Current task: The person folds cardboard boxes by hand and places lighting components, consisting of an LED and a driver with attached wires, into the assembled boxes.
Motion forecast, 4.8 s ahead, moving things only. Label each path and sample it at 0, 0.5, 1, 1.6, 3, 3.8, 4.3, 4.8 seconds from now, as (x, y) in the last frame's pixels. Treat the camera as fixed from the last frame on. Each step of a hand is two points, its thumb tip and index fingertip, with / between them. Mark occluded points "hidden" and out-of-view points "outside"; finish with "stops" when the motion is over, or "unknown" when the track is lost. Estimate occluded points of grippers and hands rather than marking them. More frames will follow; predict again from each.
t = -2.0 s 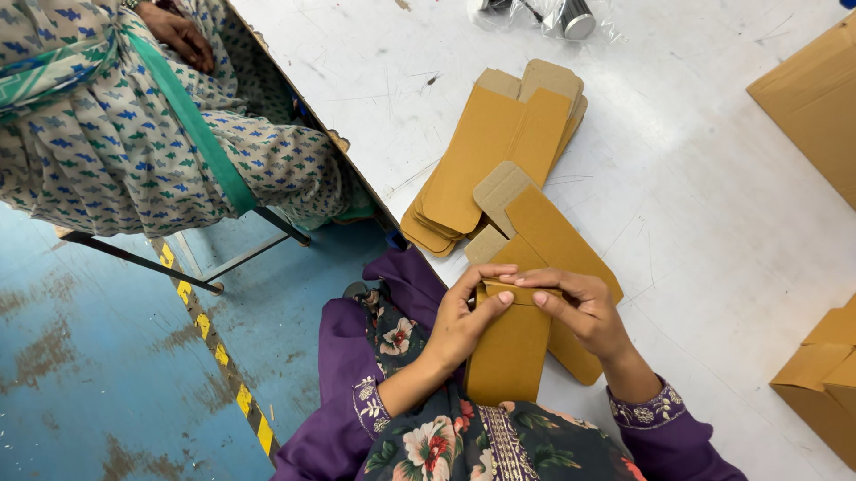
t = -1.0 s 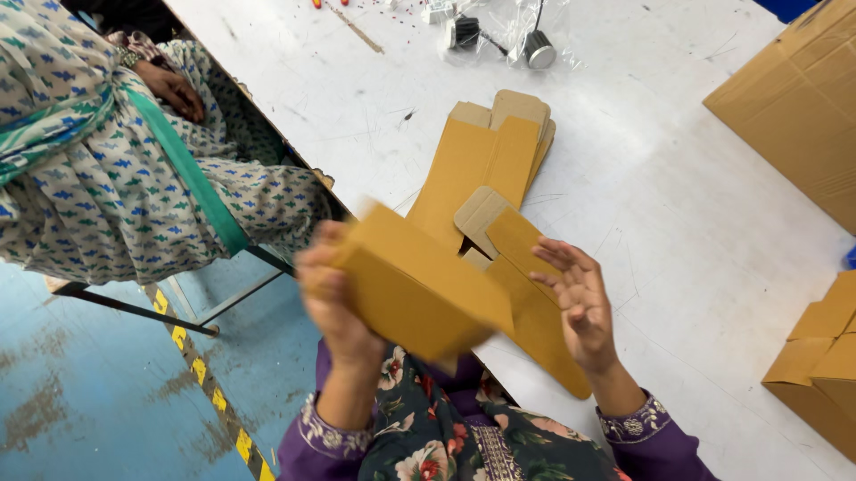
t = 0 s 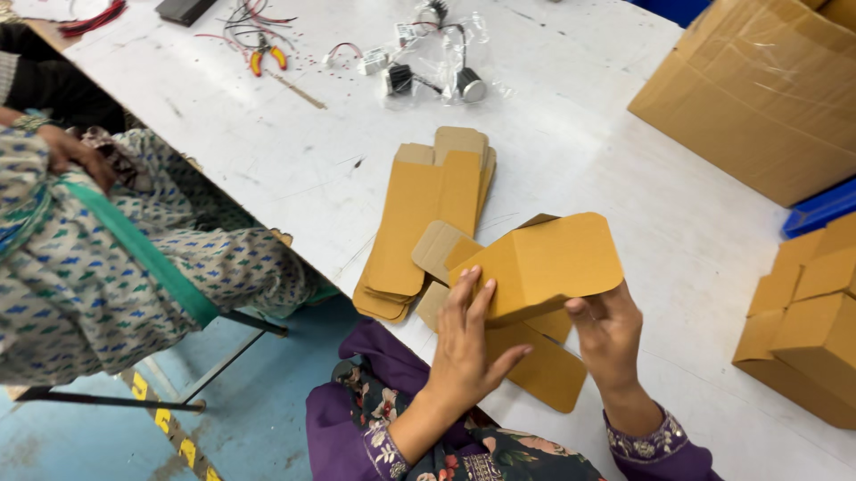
small brown cardboard box: (524, 273) (506, 297) (526, 329) (505, 312) (518, 333) (568, 300) (552, 304) (571, 304)
bagged LED light with wired driver: (468, 83) (468, 83) (468, 83) (485, 73) (590, 255) (608, 293) (600, 301) (593, 308)
left hand: (524, 348)/(483, 280) (517, 347)/(463, 262) (510, 369)/(490, 302) (480, 330)/(476, 312) (503, 374)/(481, 305) (572, 342)/(539, 269) (563, 344)/(535, 275) (560, 346)/(533, 276)
right hand: (563, 303)/(565, 278) (490, 368)/(498, 287) (514, 131)/(490, 134) (461, 109)/(469, 96) (608, 263)/(609, 254) (629, 319)/(631, 296) (562, 323)/(557, 307) (697, 267)/(694, 254)

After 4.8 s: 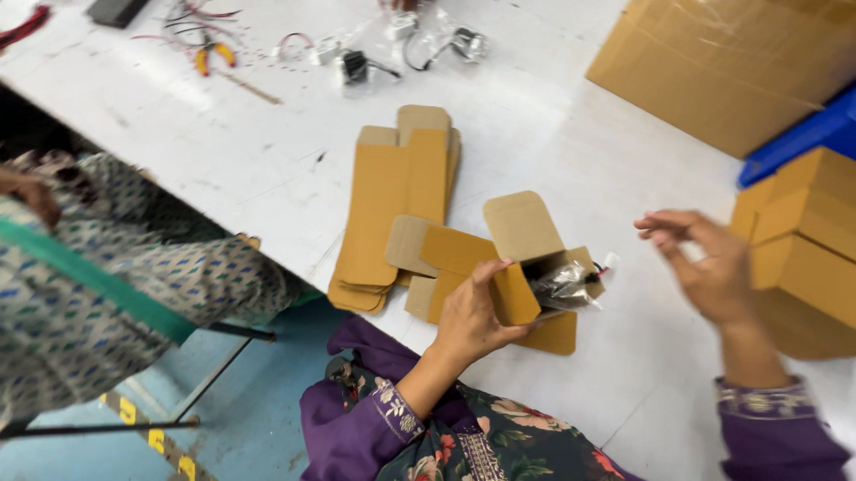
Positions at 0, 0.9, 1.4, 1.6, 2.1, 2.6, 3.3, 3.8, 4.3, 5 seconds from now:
small brown cardboard box: (542, 283) (466, 353) (485, 270) (512, 288) (521, 305) (506, 307) (507, 309) (533, 300) (521, 290) (517, 293)
bagged LED light with wired driver: (562, 285) (476, 342) (502, 275) (530, 289) (533, 313) (508, 297) (520, 315) (542, 302) (528, 302) (531, 304)
left hand: (535, 324)/(502, 260) (470, 401)/(409, 319) (496, 309)/(445, 253) (512, 340)/(467, 273) (516, 356)/(484, 286) (514, 359)/(482, 287) (512, 358)/(480, 283) (531, 350)/(498, 275) (526, 342)/(495, 266) (522, 344)/(496, 270)
right hand: (655, 234)/(652, 221) (523, 362)/(520, 316) (594, 265)/(597, 242) (633, 259)/(599, 250) (584, 330)/(550, 277) (522, 323)/(513, 311) (552, 329)/(532, 310) (556, 278)/(538, 254) (551, 299)/(543, 295) (546, 299)/(529, 287)

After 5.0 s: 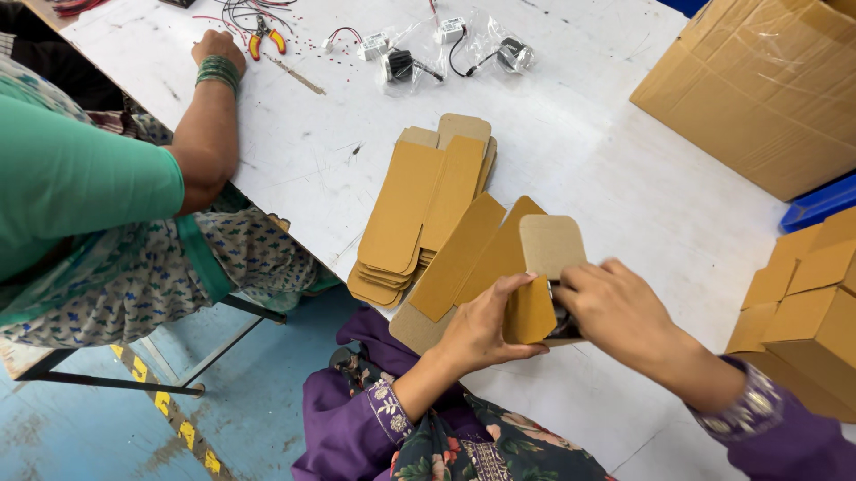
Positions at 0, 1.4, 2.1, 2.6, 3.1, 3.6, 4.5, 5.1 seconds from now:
small brown cardboard box: (546, 301) (573, 296) (575, 303) (560, 310) (558, 322) (557, 333) (552, 319) (554, 322)
bagged LED light with wired driver: (559, 313) (567, 311) (561, 314) (555, 327) (562, 333) hidden hidden hidden
left hand: (543, 352)/(527, 274) (549, 295)/(525, 256) (519, 273)/(546, 270) (530, 281)/(548, 279) (546, 307)/(541, 284) (522, 328)/(537, 323) (545, 353)/(539, 327) (545, 365)/(556, 350)
right hand: (574, 311)/(558, 297) (580, 337)/(590, 331) (580, 300)/(605, 250) (572, 314)/(549, 309) (576, 315)/(593, 263) (601, 338)/(572, 326) (566, 345)/(573, 325) (576, 358)/(568, 338)

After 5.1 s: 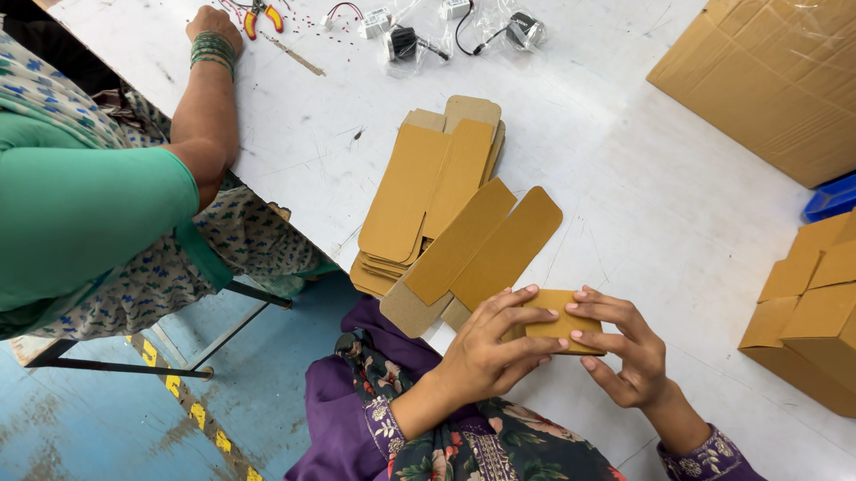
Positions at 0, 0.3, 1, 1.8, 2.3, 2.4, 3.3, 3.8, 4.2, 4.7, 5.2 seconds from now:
small brown cardboard box: (559, 322) (572, 320) (609, 298) (716, 319) (790, 353) (831, 375) (752, 391) stops
small brown cardboard box: (475, 254) (475, 254) (475, 254) (475, 254) (475, 254) (475, 254) (476, 245) (552, 258) (532, 296) (537, 317) (537, 330)
left hand: (549, 362)/(561, 347) (554, 363)/(569, 345) (546, 364)/(568, 349) (557, 370)/(534, 282) (521, 331)/(522, 307) (523, 335)/(525, 313) (438, 263)/(417, 224) (514, 374)/(510, 309) (479, 322)/(468, 281) (478, 353)/(491, 341) (473, 360)/(489, 347)
right hand: (582, 355)/(575, 334) (564, 367)/(576, 336) (550, 362)/(574, 339) (616, 335)/(611, 285) (658, 373)/(689, 333) (701, 381)/(735, 346) (556, 309)/(561, 279) (540, 279)/(563, 225) (542, 304)/(549, 251) (551, 322)/(543, 283) (547, 330)/(540, 282)

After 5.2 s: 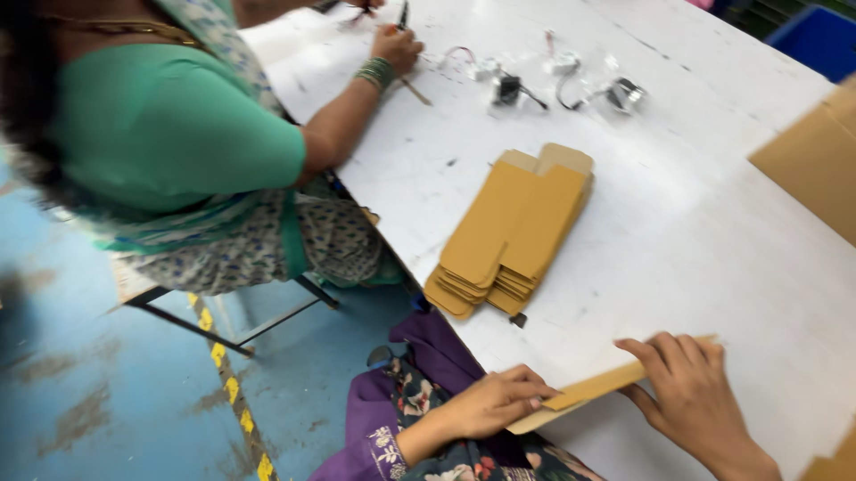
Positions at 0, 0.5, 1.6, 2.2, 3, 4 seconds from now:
small brown cardboard box: (602, 385) (596, 386) (548, 343) (609, 393) (584, 395) (593, 377)
left hand: (536, 399)/(553, 390) (538, 420)/(545, 391) (580, 399)/(516, 276) (597, 409)/(579, 306) (577, 413)/(588, 358) (622, 370)/(604, 341)
right hand: (619, 387)/(620, 335) (590, 425)/(607, 345) (599, 375)/(552, 307) (702, 463)/(621, 322) (601, 424)/(615, 356) (617, 363)/(666, 317)

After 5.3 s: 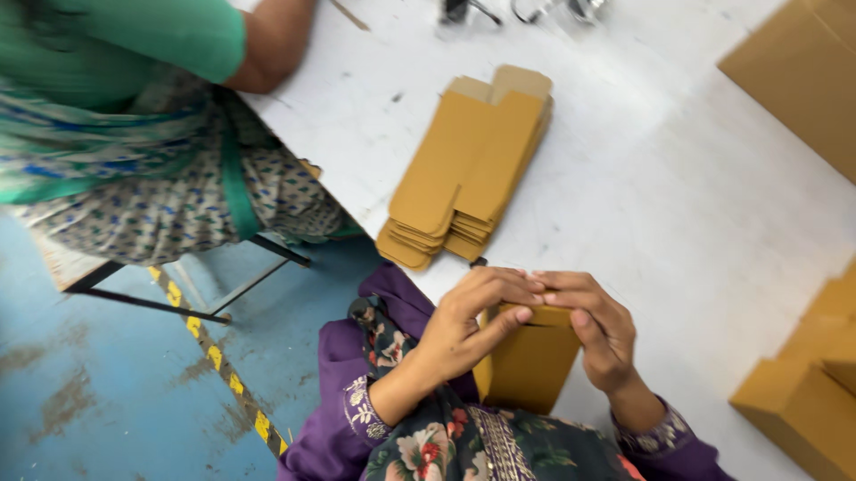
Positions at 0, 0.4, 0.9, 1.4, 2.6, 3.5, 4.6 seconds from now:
small brown cardboard box: (528, 350) (535, 350) (534, 363) (530, 351) (591, 289) (494, 243) (494, 273)
bagged LED light with wired driver: (583, 8) (583, 8) (583, 8) (583, 8) (583, 8) (583, 8) (622, 75)
left hand: (527, 318)/(531, 302) (533, 319)/(537, 301) (535, 347)/(535, 322) (524, 372)/(534, 330) (553, 316)/(516, 218) (490, 294)/(460, 220) (471, 298)/(449, 248)
right hand: (577, 308)/(548, 301) (581, 308)/(549, 301) (584, 327)/(557, 315) (548, 345)/(560, 315) (628, 298)/(608, 266) (570, 257)/(555, 221) (605, 106)/(623, 84)

